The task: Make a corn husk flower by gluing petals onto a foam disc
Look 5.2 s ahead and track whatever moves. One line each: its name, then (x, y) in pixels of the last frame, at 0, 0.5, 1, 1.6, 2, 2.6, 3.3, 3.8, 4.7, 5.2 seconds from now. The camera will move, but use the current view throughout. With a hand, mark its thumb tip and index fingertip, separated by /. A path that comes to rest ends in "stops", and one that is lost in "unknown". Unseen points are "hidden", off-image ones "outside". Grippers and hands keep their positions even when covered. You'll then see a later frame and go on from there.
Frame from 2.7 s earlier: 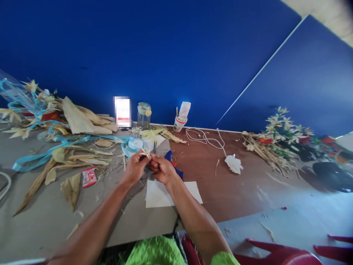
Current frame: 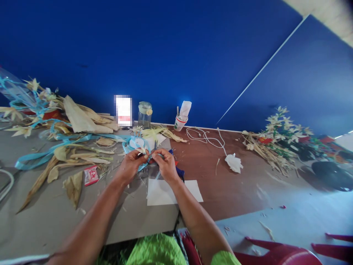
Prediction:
corn husk flower with blue ribbon stem: (143, 152) (145, 155) (139, 149) (142, 150) (143, 151) (143, 151) (146, 155) (153, 149) stops
left hand: (149, 156)/(149, 155) (152, 159)/(150, 160) (143, 151)/(143, 151) (148, 152)/(148, 152) (147, 152)/(148, 153) (148, 153)/(148, 154) (149, 156)/(148, 158) (150, 158)/(148, 163) (152, 165)/(152, 168) (152, 160)/(149, 163)

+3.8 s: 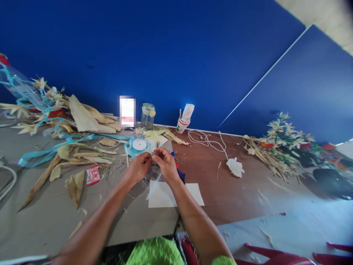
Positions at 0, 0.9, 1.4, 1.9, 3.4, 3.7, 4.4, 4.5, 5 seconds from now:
corn husk flower with blue ribbon stem: (156, 150) (158, 151) (157, 152) (159, 154) (142, 151) (144, 153) (151, 153) stops
blue hot glue gun: (174, 160) (174, 160) (174, 160) (174, 160) (168, 163) (171, 160) (166, 148) stops
left hand: (153, 160)/(151, 164) (155, 166)/(155, 169) (154, 161)/(152, 164) (155, 169)/(154, 170) (147, 154)/(144, 156) (148, 154)/(144, 155) (155, 156)/(151, 158) (155, 156)/(152, 159) (156, 155)/(154, 159)
right hand: (153, 156)/(154, 152) (157, 153)/(159, 158) (156, 154)/(155, 155) (156, 157)/(161, 158) (172, 174)/(172, 163) (175, 168)/(173, 161) (154, 157)/(158, 155) stops

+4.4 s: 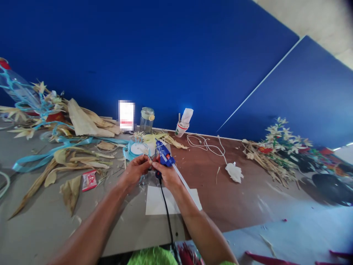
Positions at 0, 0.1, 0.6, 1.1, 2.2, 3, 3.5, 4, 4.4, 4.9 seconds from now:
corn husk flower with blue ribbon stem: (150, 158) (151, 158) (152, 160) (148, 157) (151, 159) (152, 158) (149, 157) (144, 154) stops
blue hot glue gun: (164, 154) (165, 154) (165, 155) (165, 157) (164, 157) (164, 158) (166, 157) (168, 160) (170, 164) (169, 165)
left hand: (154, 161)/(150, 163) (154, 161)/(150, 164) (155, 161)/(152, 164) (148, 156)/(143, 163) (152, 159)/(147, 166) (155, 160)/(153, 161) (152, 157)/(148, 161) (147, 154)/(143, 158) stops
right hand: (153, 162)/(157, 160) (153, 163)/(157, 161) (154, 163)/(157, 163) (156, 164)/(158, 161) (153, 164)/(156, 161) (155, 164)/(156, 163) (158, 162)/(158, 161) (164, 164)/(161, 168) (165, 170)/(166, 175) (164, 172)/(165, 176)

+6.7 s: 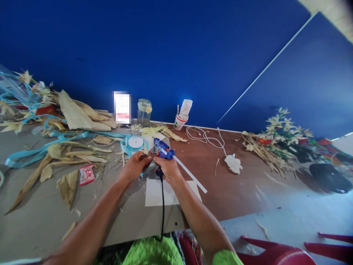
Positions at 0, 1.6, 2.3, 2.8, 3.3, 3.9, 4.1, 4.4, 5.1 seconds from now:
corn husk flower with blue ribbon stem: (150, 155) (140, 150) (140, 149) (135, 148) (134, 148) (145, 150) stops
blue hot glue gun: (164, 149) (169, 156) (166, 158) (170, 158) (168, 156) (167, 150) stops
left hand: (154, 156)/(150, 157) (145, 149)/(143, 150) (144, 149)/(143, 151) (142, 147)/(140, 149) (141, 146)/(140, 147) (151, 151)/(150, 151) stops
right hand: (153, 157)/(156, 156) (164, 164)/(166, 168) (162, 169)/(162, 169) (164, 166)/(167, 169) (168, 167)/(172, 154) (148, 156)/(150, 157) stops

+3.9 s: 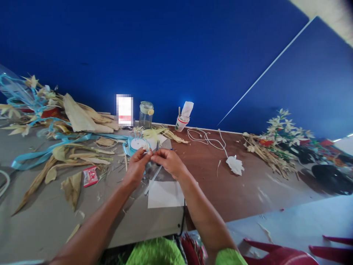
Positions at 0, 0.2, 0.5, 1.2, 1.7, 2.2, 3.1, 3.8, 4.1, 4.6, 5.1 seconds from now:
corn husk flower with blue ribbon stem: (148, 152) (149, 151) (151, 151) (150, 151) (150, 151) (155, 150) (162, 155) (160, 152) (159, 151) stops
left hand: (154, 152)/(153, 152) (154, 153)/(153, 153) (155, 154)/(154, 155) (155, 152)/(155, 153) (155, 153)/(155, 155) (157, 157)/(157, 159) (157, 163)/(152, 167) (158, 163)/(158, 165) (158, 162)/(158, 163) (155, 163)/(157, 163) (157, 163)/(154, 166)
right hand: (151, 158)/(153, 159) (150, 159)/(153, 160) (151, 159)/(156, 162) (152, 160)/(154, 160) (155, 159)/(154, 160) (152, 161)/(152, 158) (157, 163)/(158, 160) (156, 157)/(160, 158) (155, 156)/(160, 157) (153, 156)/(159, 160) (156, 159)/(155, 159)

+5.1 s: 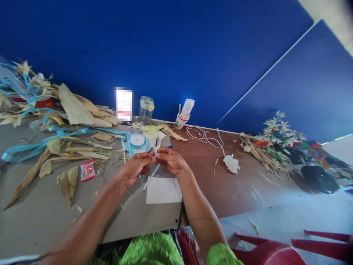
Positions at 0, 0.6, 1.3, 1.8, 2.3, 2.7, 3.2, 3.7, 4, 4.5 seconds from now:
left hand: (157, 160)/(154, 162) (155, 157)/(157, 160) (159, 158)/(159, 162) (156, 156)/(157, 161) (157, 159)/(158, 162) (153, 158)/(155, 159) (155, 154)/(154, 158) (153, 149)/(156, 154) (154, 152)/(155, 156) (152, 150)/(153, 150)
right hand: (156, 155)/(155, 155) (155, 154)/(158, 154) (158, 151)/(161, 150) (159, 151)/(158, 150) (156, 151)/(162, 153) (154, 150)/(160, 153) (155, 152)/(154, 151) (159, 149)/(162, 149) (159, 151)/(162, 151) (161, 153)/(160, 152)

